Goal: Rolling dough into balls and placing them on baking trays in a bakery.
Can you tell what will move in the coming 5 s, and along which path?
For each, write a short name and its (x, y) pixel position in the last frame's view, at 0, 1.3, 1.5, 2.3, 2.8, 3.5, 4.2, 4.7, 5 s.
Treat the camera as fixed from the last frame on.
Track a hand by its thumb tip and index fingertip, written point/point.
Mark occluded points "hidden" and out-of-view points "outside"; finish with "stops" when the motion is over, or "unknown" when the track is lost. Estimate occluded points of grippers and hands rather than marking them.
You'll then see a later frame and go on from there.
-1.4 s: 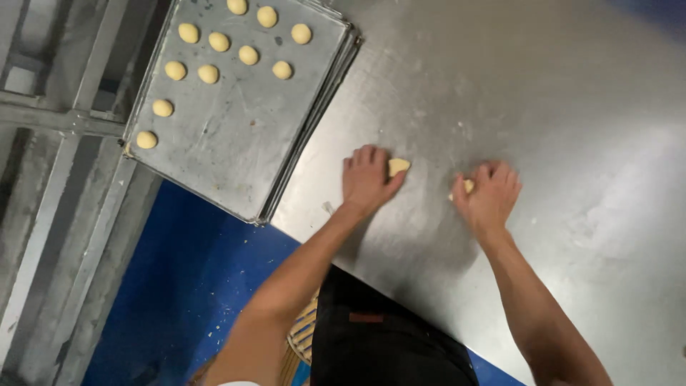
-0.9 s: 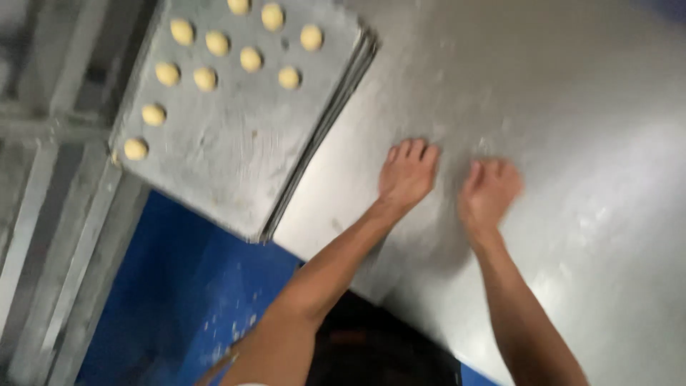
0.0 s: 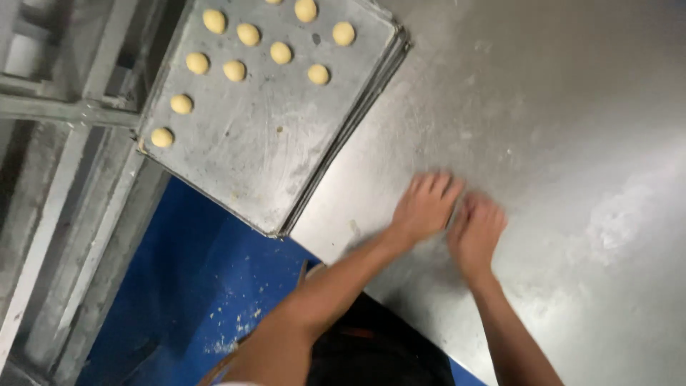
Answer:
small yellow dough ball: hidden hidden hidden hidden (412, 170) (261, 88) stops
small yellow dough ball: hidden hidden hidden hidden (509, 227) (379, 150) (301, 109) stops
left hand: (442, 191)/(450, 171) (424, 194)/(436, 175) (417, 153)/(424, 129) (412, 159)/(422, 136) (401, 187)/(382, 159) (263, 95)/(249, 58) (294, 152)/(306, 127) (490, 253)/(479, 253) (617, 283)/(619, 280)
right hand: (470, 205)/(476, 196) (472, 215)/(475, 205) (510, 189)/(513, 179) (520, 194)/(518, 183) (497, 217)/(514, 206) (356, 152)/(364, 134) (313, 191)/(316, 166) (459, 302)/(468, 276) outside

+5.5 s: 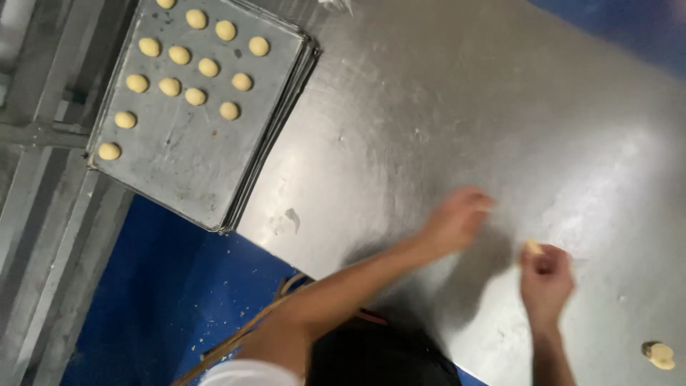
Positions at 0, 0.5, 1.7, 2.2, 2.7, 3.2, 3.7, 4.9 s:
small yellow dough ball: (487, 209) hidden hidden hidden hidden (328, 160) hidden (318, 150)
small yellow dough ball: (534, 249) hidden hidden hidden hidden hidden hidden (148, 131)
left hand: (479, 230)/(492, 207) (352, 181)/(352, 167) (352, 152)/(353, 134) (346, 184)/(356, 164) (335, 175)/(344, 156) (341, 156)/(341, 137) (353, 135)/(354, 117) (306, 172)/(287, 152)
right hand: (528, 250)/(538, 253) (370, 179)/(375, 177) (383, 167)/(390, 157) (380, 193)/(381, 179) (400, 201)/(401, 194) (425, 181)/(427, 178) (425, 164)/(428, 148) (421, 204)/(454, 177)

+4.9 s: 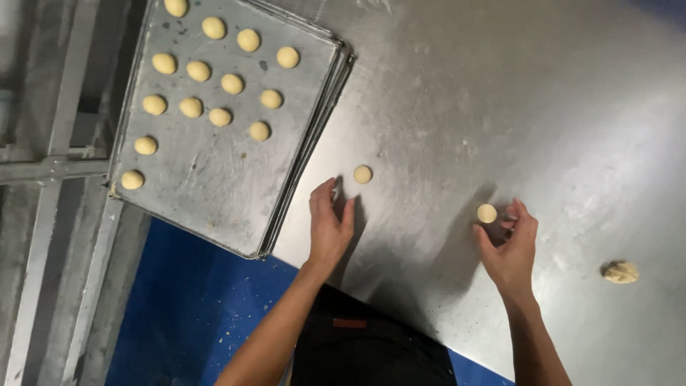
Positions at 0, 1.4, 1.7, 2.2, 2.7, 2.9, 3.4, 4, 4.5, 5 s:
small yellow dough ball: (362, 174) (159, 185) (162, 185) (166, 185) (170, 186) (164, 186) stops
small yellow dough piece: hidden hidden hidden hidden hidden hidden hidden (474, 241) (394, 241) (382, 266)
small yellow dough piece: hidden hidden hidden hidden hidden hidden outside (521, 293) (504, 288) (490, 284)
left hand: (351, 199)/(329, 177) (156, 190)/(143, 177) (145, 188)/(121, 174) (161, 165)/(149, 155) (165, 195)/(154, 184) (168, 190)/(145, 179) (516, 250)/(526, 233) (471, 254)/(479, 241) (396, 259)/(403, 244) (384, 284)/(391, 275)
right hand: (476, 227)/(513, 198) (156, 171)/(134, 152) (169, 168)/(156, 144) (234, 200)/(232, 188) (317, 223)/(317, 212) (406, 241)/(408, 229) outside (524, 294)/(536, 291) unknown

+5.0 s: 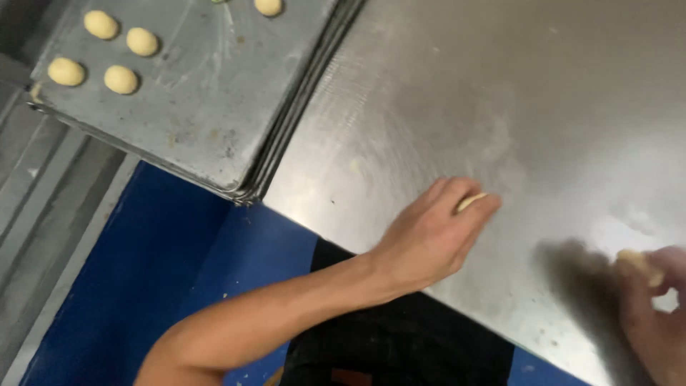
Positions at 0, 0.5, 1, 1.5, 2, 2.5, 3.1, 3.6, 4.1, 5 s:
small yellow dough piece: (639, 267) (636, 273) (633, 280) (631, 295) (630, 311) (629, 327) hidden hidden hidden (671, 259)
left hand: (477, 235)/(491, 214) (465, 270)/(482, 243) (498, 223)/(517, 197) (555, 237)/(561, 210) (512, 271)/(542, 248) (498, 252)/(519, 232) (549, 225)/(559, 194) (529, 250)/(561, 226) (501, 247)/(527, 225) (486, 223)/(493, 213)
right hand: (633, 279)/(637, 282) (592, 294)/(588, 300) (613, 265)/(602, 266) (597, 235)/(595, 222) (601, 307)/(597, 286) (614, 315)/(632, 299) (610, 234)/(612, 228) (587, 261)/(580, 243) (613, 291)/(604, 258) (667, 284)/outside

